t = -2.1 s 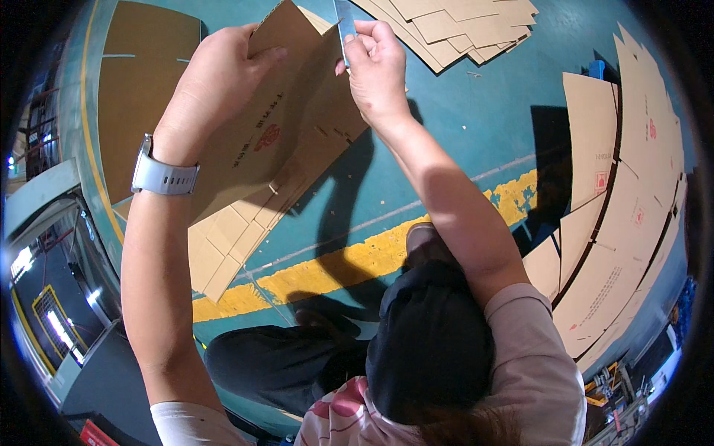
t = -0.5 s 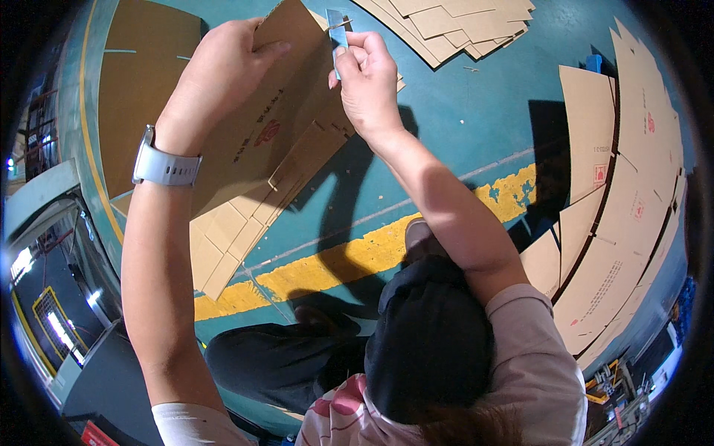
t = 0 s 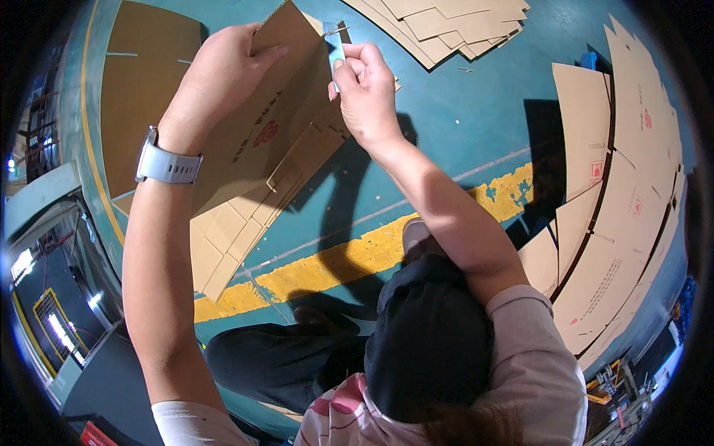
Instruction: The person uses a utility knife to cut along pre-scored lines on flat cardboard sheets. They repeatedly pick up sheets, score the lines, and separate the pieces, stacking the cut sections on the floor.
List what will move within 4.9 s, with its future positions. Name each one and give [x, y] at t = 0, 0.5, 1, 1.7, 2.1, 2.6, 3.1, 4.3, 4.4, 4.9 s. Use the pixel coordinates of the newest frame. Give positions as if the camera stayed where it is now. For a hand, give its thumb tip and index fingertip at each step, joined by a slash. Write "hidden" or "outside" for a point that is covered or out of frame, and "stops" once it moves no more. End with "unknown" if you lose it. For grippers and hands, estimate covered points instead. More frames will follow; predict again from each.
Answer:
flat metal knife blade: [335, 52] [376, 120] [385, 138] [385, 138] [385, 138] [385, 138] [384, 138] [302, 133] [291, 141] [289, 155]
cardboard box blank with red logo: [229, 127] [229, 131] [227, 129] [240, 37] outside outside stops
slotted brown cardboard box blank: [236, 229] [236, 229] [236, 229] [236, 229] [236, 229] [236, 229] [178, 182] [87, 308] [124, 300] [258, 210]
left hand: [278, 51]/[267, 39] [282, 49]/[270, 41] [281, 62]/[270, 52] outside [234, 77]/[235, 47] [272, 206]/[266, 205] [229, 163]/[205, 145] [196, 221]/[179, 217] [206, 229]/[188, 224] [279, 116]/[269, 113]
right hand: [333, 63]/[336, 57] [379, 127]/[382, 117] [333, 31]/[331, 25] outside [498, 7]/[503, 4] [468, 45]/[479, 38] [402, 146]/[408, 140] [341, 147]/[351, 139] [333, 148]/[330, 135] [324, 154]/[309, 139]

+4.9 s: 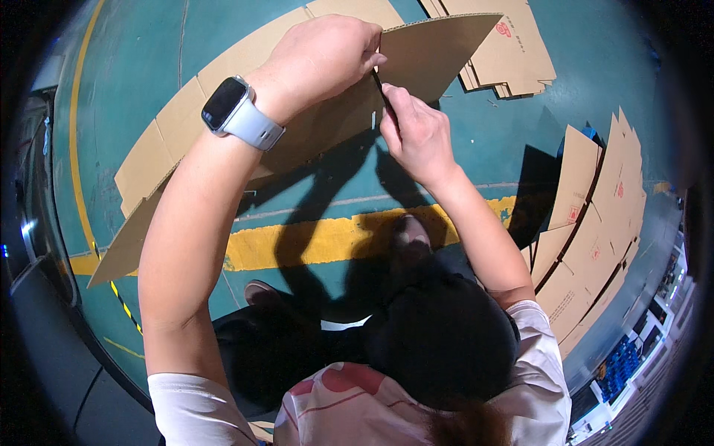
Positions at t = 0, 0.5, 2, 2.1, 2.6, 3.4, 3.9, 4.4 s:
flat metal knife blade: [383, 91] [389, 89] [412, 138] [412, 138] hidden hidden hidden hidden
slotted brown cardboard box blank: [301, 136] [302, 137] [307, 133] [307, 133] [300, 137] [307, 135] [307, 129] [327, 140]
left hand: [379, 56]/[363, 49] [378, 58]/[365, 51] [389, 65]/[378, 59] [389, 66]/[380, 60] [378, 83]/[383, 69] [391, 79]/[402, 66] [392, 84]/[400, 69] [416, 80]/[407, 85]
right hand: [387, 112]/[387, 91] [395, 110]/[396, 92] [413, 152]/[418, 138] [414, 151]/[419, 138] [383, 106]/[387, 103] [392, 97]/[384, 105] [391, 93]/[384, 105] [394, 91]/[387, 105]

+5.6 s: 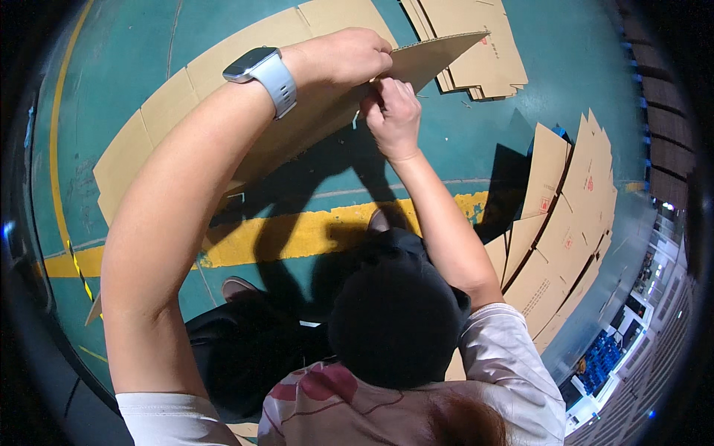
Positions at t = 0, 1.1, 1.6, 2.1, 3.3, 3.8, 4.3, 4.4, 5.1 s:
flat metal knife blade: hidden hidden hidden [389, 130] [390, 144] [380, 154] [376, 133] [374, 114] [347, 91]
slotted brown cardboard box blank: [296, 134] [316, 134] [310, 138] [287, 113] [268, 104] [276, 108] [277, 106] [275, 107] [277, 112]
left hand: [385, 61]/[376, 65] [402, 95]/[391, 98] [399, 89]/[389, 91] [332, 37]/[319, 39] [300, 29]/[290, 24] [309, 38]/[303, 32] [312, 38]/[301, 32] [309, 37]/[299, 31] [320, 46]/[308, 38]
right hand: [371, 94]/[377, 93] [387, 103]/[384, 107] [378, 96]/[374, 102] [384, 147]/[396, 140] [390, 152]/[396, 150] [383, 157]/[390, 153] [373, 131]/[374, 130] [371, 115]/[373, 109] [346, 82]/[349, 86]

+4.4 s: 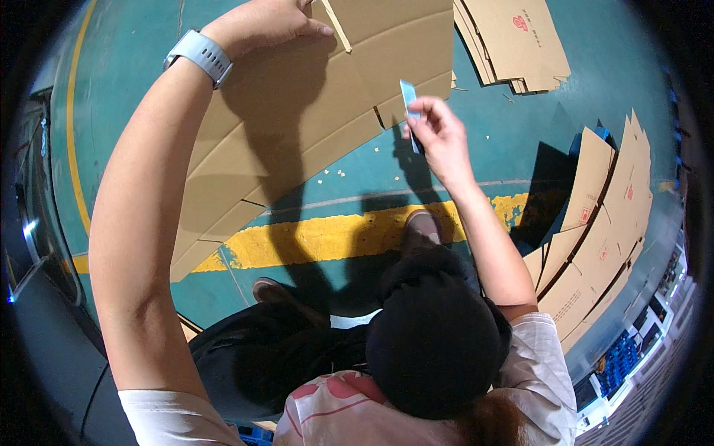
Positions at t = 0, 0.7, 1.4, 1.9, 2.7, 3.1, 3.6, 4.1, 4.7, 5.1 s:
flat metal knife blade: [411, 115] [378, 88] [367, 100] [365, 108] [361, 126] [357, 131] [369, 115] [362, 119] [381, 158] [392, 182]
slotted brown cardboard box blank: [296, 111] [298, 120] [295, 129] [293, 136] [290, 148] [290, 149] [289, 155] [292, 161] stops
left hand: [328, 30]/[316, 22] [342, 40]/[327, 30] [336, 51]/[332, 46] [333, 57]/[329, 50] [326, 74]/[321, 68] [330, 80]/[326, 71] [328, 81]/[321, 72] [341, 84]/[328, 74] [345, 89]/[334, 79] [350, 91]/[342, 78]
right hand: [407, 117]/[409, 110] [376, 79]/[381, 83] [366, 90]/[366, 94] [364, 97]/[364, 101] [359, 112]/[359, 121] [356, 114]/[354, 124] [367, 126]/[376, 130] [362, 128]/[367, 121] [365, 114]/[369, 105] [371, 105]/[370, 101]

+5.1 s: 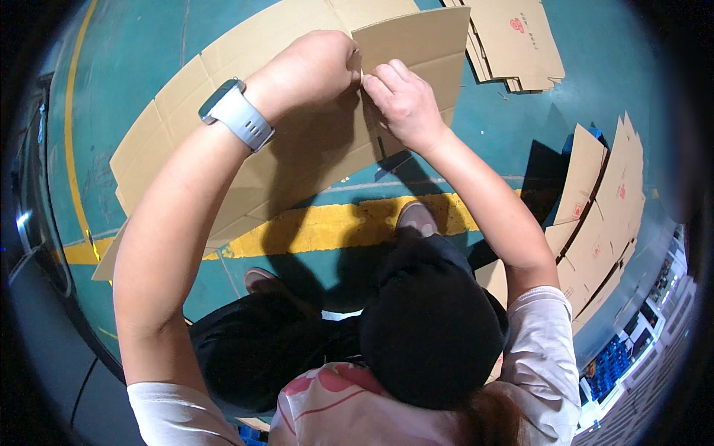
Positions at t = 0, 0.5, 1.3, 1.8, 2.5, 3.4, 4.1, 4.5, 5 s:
flat metal knife blade: [390, 167] [390, 167] [390, 167] [390, 167] [390, 167] [249, 86] [231, 62] [208, 59] [210, 57]
slotted brown cardboard box blank: [296, 147] [311, 141] [313, 146] [316, 148] [309, 151] [198, 97] [207, 79] [200, 87] [198, 87]
left hand: [355, 77]/[347, 65] [368, 66]/[359, 57] [375, 74]/[362, 63] [379, 72]/[368, 63] [314, 121]/[290, 116] [187, 37]/[179, 33] [179, 46]/[175, 56] [190, 35]/[179, 42] [192, 35]/[187, 40]
right hand: [374, 92]/[373, 88] [428, 66]/[431, 72] [390, 89]/[392, 83] [389, 86]/[396, 82] [407, 166]/[405, 160] [275, 104]/[263, 81] [250, 75]/[244, 55] [224, 69]/[221, 57] [228, 69]/[225, 57]

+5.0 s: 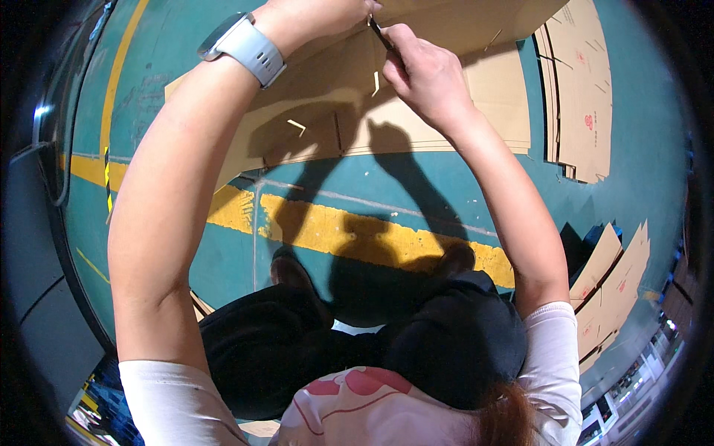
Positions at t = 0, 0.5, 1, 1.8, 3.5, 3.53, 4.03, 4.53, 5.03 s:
flat metal knife blade: [384, 39] [387, 42] [388, 43] [402, 71] [261, 99] [261, 100] [263, 95] [264, 100] [277, 105]
slotted brown cardboard box blank: [351, 58] [351, 60] [352, 62] [338, 66] [245, 124] [245, 124] [243, 126] [241, 128] [249, 123]
left hand: [378, 7]/[363, 6] [377, 7]/[362, 7] [380, 10]/[367, 9] [370, 8]/[348, 2] [243, 64]/[240, 56] [245, 63]/[241, 56] [243, 68]/[242, 57] [241, 68]/[240, 57] [253, 62]/[245, 52]
right hand: [388, 59]/[396, 48] [393, 68]/[399, 52] [394, 72]/[404, 58] [412, 100]/[412, 77] [271, 114]/[274, 98] [272, 116]/[274, 99] [278, 110]/[273, 96] [281, 117]/[278, 105] [294, 129]/[291, 113]

